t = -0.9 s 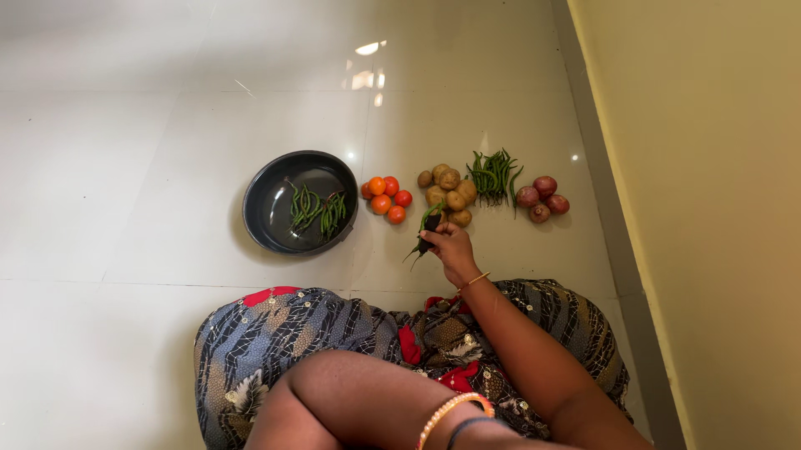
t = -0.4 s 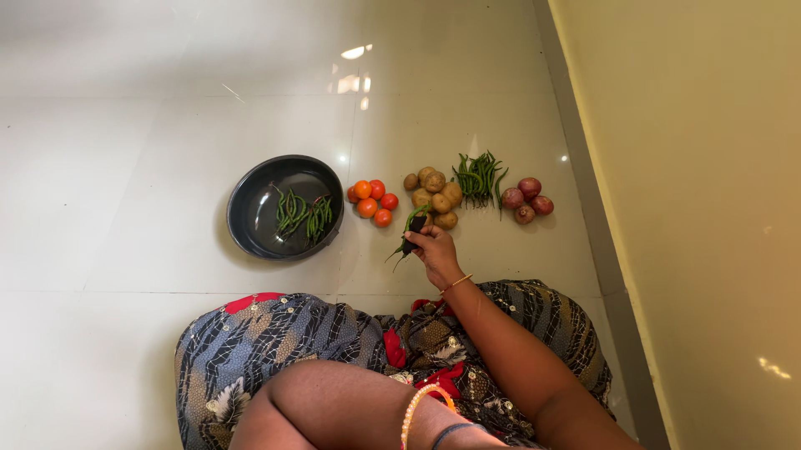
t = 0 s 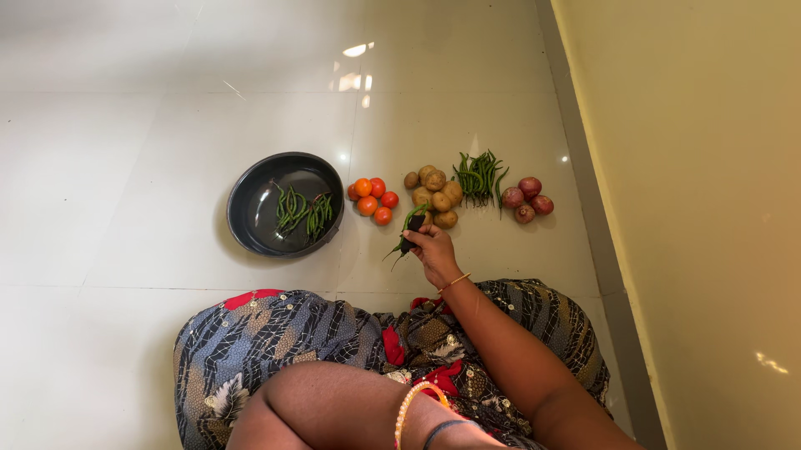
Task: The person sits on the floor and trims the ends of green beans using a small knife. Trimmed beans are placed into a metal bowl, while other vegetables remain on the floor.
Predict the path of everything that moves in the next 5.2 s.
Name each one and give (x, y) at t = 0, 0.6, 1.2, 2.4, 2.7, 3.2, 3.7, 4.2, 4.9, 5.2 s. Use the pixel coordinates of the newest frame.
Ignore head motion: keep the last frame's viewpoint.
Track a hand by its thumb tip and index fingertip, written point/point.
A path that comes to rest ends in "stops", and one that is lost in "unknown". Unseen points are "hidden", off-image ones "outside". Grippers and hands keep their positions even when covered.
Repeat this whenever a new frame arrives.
left hand: outside (448, 296)/(456, 285) (398, 259)/(406, 263) (403, 259)/(405, 263) (398, 256)/(401, 260) (398, 258)/(400, 261) (397, 257)/(398, 259) (396, 257)/(399, 257) (398, 261)/(401, 262) (399, 264)/(402, 267)
right hand: (407, 231)/(420, 231) (404, 230)/(416, 230) (402, 238)/(414, 236) (414, 231)/(423, 231) (403, 243)/(412, 241) (404, 240)/(413, 240) (401, 243)/(410, 242) (397, 248)/(408, 246) (398, 247)/(409, 246) (407, 238)/(418, 238)

